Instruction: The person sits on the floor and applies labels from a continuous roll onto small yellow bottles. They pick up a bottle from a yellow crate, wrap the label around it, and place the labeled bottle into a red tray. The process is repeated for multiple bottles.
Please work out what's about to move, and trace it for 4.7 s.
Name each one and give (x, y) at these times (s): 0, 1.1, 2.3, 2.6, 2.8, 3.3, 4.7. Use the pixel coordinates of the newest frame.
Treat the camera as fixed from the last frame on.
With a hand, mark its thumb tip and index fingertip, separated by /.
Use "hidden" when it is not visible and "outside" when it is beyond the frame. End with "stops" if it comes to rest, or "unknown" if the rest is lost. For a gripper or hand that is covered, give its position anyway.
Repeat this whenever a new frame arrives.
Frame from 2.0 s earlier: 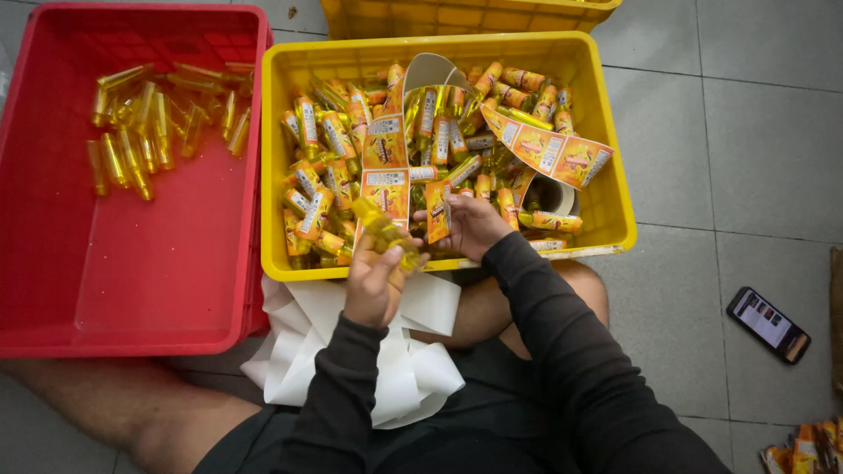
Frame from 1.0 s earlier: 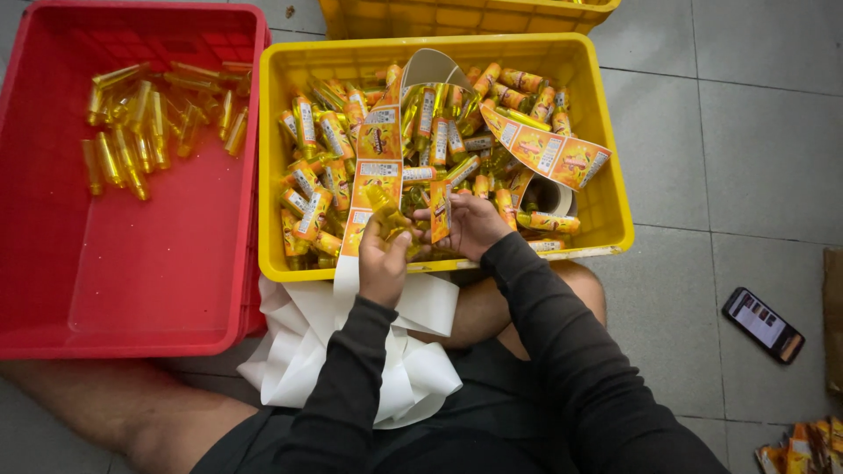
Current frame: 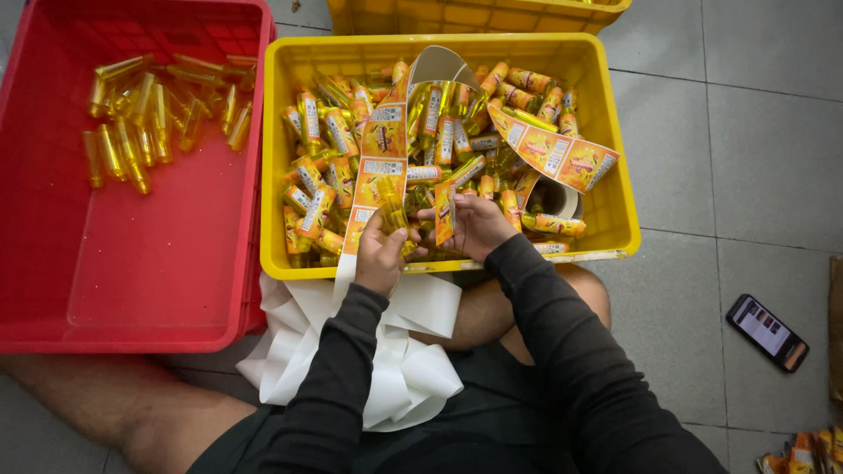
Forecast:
orange sticker label: (444, 215) (426, 199) (427, 208) (425, 208) (425, 209) (423, 209) (417, 211)
left hand: (404, 228)/(402, 205) (396, 223)/(388, 196) (395, 215)/(388, 188) (395, 215)/(389, 189) (394, 216)/(390, 190) (397, 217)/(393, 190) (396, 227)/(395, 199)
right hand: (458, 194)/(423, 212) (429, 206)/(429, 193) (432, 202)/(431, 198) (425, 205)/(426, 199) (424, 206)/(424, 200) (422, 206)/(424, 200) (416, 207)/(421, 204)

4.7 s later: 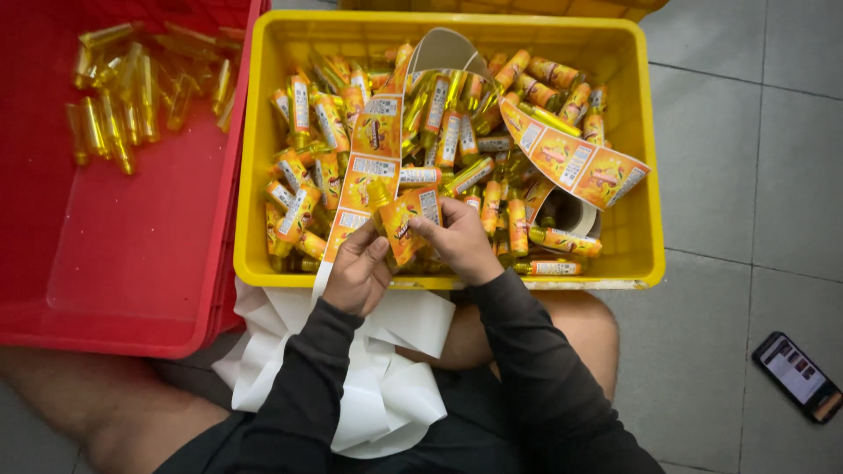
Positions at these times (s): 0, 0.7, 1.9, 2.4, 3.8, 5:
left hand: (384, 238)/(386, 205) (391, 241)/(389, 208) (374, 224)/(399, 212) (420, 251)/(399, 206) (419, 243)/(404, 219) (406, 220)/(392, 195)
right hand: (407, 218)/(415, 214) (407, 216)/(416, 215) (404, 224)/(412, 222) (409, 215)/(417, 213) (424, 204)/(425, 209) (426, 203)/(425, 206)

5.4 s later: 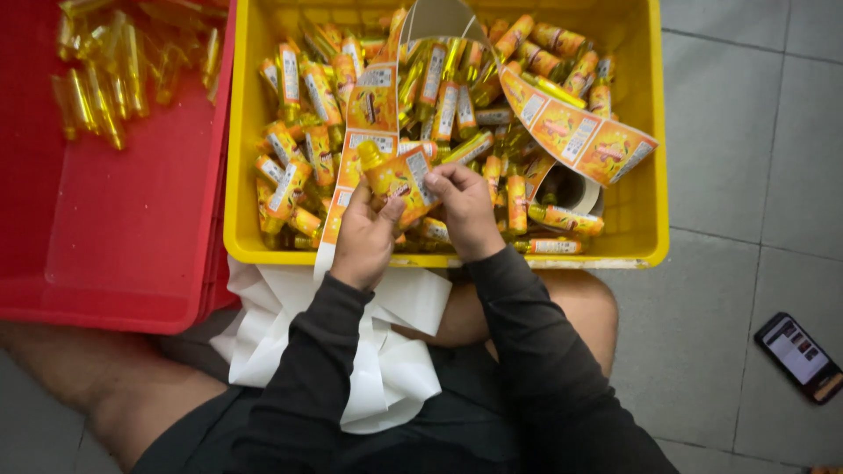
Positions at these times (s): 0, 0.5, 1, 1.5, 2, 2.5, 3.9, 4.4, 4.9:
small yellow bottle: (383, 182) (395, 189) (394, 198) (387, 198) (386, 198) (391, 196) (386, 196) (384, 197) (390, 201)
left hand: (400, 196)/(392, 171) (408, 212)/(400, 179) (414, 220)/(407, 195) (403, 219)/(391, 184) (401, 220)/(389, 196) (390, 214)/(383, 199) (380, 206)/(365, 187) (381, 202)/(367, 189) (385, 203)/(376, 196)
right hand: (433, 172)/(434, 178) (429, 176)/(429, 183) (424, 183)/(426, 190) (416, 187)/(418, 191) (404, 201)/(415, 189) (412, 197)/(430, 172) (410, 191)/(408, 161) stops

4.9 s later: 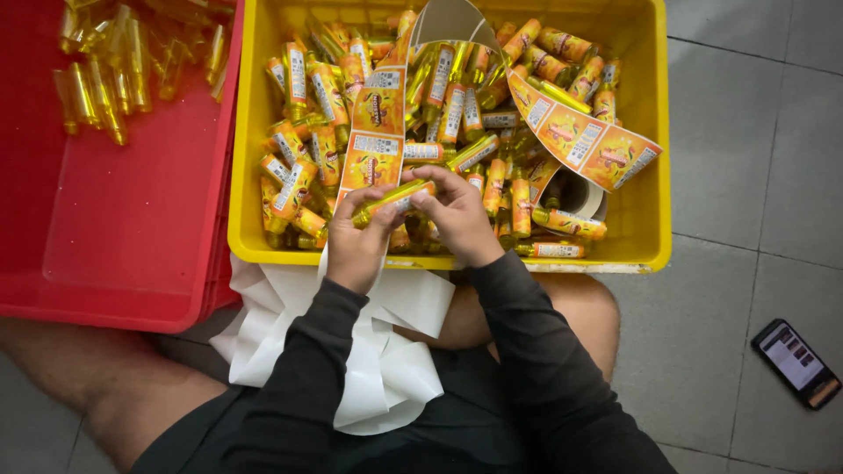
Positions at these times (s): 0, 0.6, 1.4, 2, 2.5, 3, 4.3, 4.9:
small yellow bottle: (395, 203) (402, 205) (513, 187) stops
orange sticker label: (403, 200) (409, 203) (516, 184) (516, 184) hidden hidden hidden hidden
long strip of orange labels: (379, 109) (379, 109) (415, 144) (401, 152) (398, 155) (372, 135) stops
orange sticker label: hidden hidden (398, 253) (404, 249) (338, 250) (246, 251) (129, 141) (415, 179)
small yellow bottle: (108, 103) (108, 103) (108, 103) (108, 103) (108, 103) (108, 103) (144, 166) (278, 160)
left hand: (391, 205)/(381, 197) (390, 216)/(385, 182) (405, 259)/(365, 202) (379, 289)/(374, 247) (354, 297)/(362, 245) (288, 336)/(251, 254) (164, 194)/(143, 183) (270, 162)/(254, 130)
right hand: (413, 194)/(414, 168) (424, 196)/(424, 178) (441, 219)/(460, 185) (387, 285)/(387, 262) (471, 231)/(467, 232) (250, 319)/(247, 282) (153, 146)/(158, 141) (424, 182)/(420, 181)

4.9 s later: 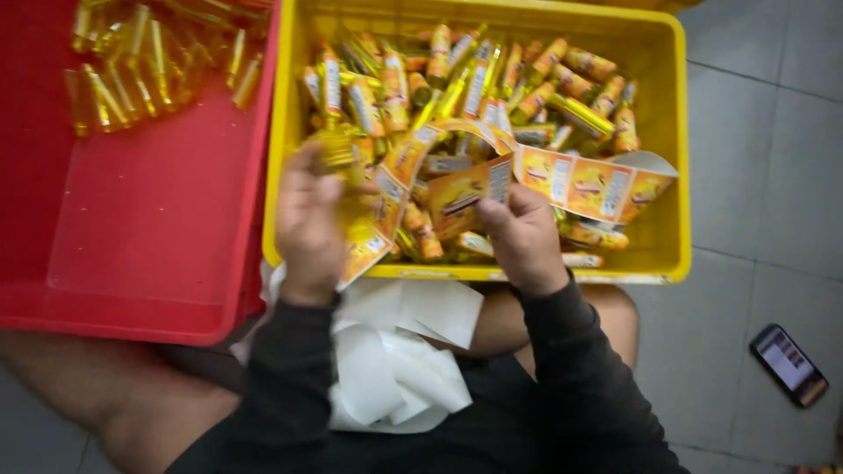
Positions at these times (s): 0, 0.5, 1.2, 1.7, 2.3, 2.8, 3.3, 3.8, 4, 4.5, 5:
orange sticker label: (469, 196) (491, 202) (490, 206) (493, 205) (493, 201) (490, 195) (501, 198) (491, 198) (491, 199) (488, 202) (486, 203)
small yellow bottle: (342, 178) (439, 188) (446, 187) (451, 188) stops
left hand: (335, 180)/(320, 148) (444, 207)/(434, 166) (449, 202)/(429, 161) (452, 205)/(443, 170) (457, 209)/(453, 175) (465, 210)/(461, 170) (445, 206)/(448, 171) (444, 200)/(445, 171) (446, 197)/(446, 165) (458, 199)/(456, 165) (457, 199)/(456, 166)
right hand: (479, 200)/(473, 199) (494, 210)/(495, 205) (485, 212)/(491, 199) (486, 210)/(493, 200) (488, 207)/(495, 199) (490, 202)/(493, 191) (491, 202)/(498, 190) (493, 202)/(495, 194) (497, 203)/(499, 196) (489, 204)/(492, 200) (486, 205)/(489, 204)

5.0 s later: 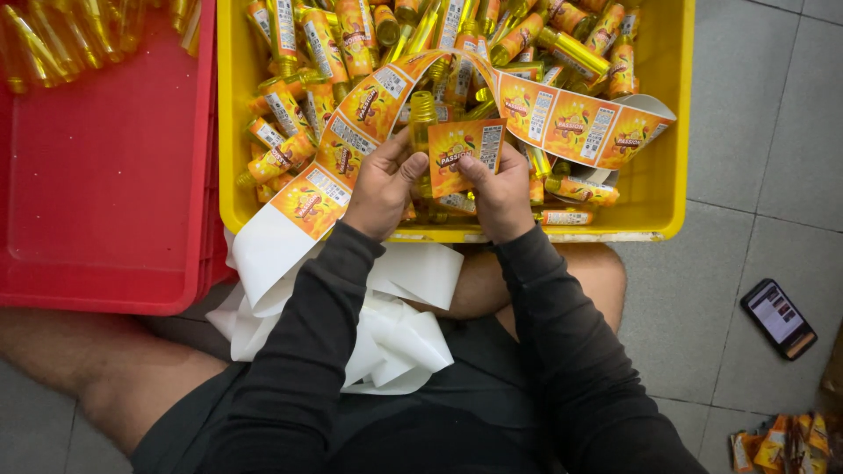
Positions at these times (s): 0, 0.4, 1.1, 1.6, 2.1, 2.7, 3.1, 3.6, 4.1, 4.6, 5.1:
orange sticker label: (465, 155) (464, 155) (461, 157) (459, 157) (453, 155) (441, 163) (438, 163) (440, 159) (436, 161) (435, 162) (428, 165)
small yellow bottle: (424, 141) (424, 141) (425, 141) (425, 143) (424, 144) (415, 152) (413, 150) (414, 149) (413, 150) (410, 154) (404, 159)
left hand: (429, 150)/(428, 112) (430, 148)/(430, 108) (432, 149)/(434, 109) (433, 153)/(434, 115) (421, 157)/(428, 126) (453, 201)/(440, 153) (413, 142)/(438, 131) (439, 165)/(434, 135) (426, 156)/(435, 137) (403, 145)/(433, 133) (416, 158)/(425, 138)
right hand: (465, 157)/(469, 156) (464, 157)/(468, 153) (462, 158)/(467, 153) (459, 156)/(464, 151) (472, 132)/(472, 162) (465, 151)/(459, 167) (459, 151)/(455, 173) (462, 146)/(455, 165) (460, 146)/(456, 167) (452, 151)/(451, 170) (442, 155)/(439, 168)

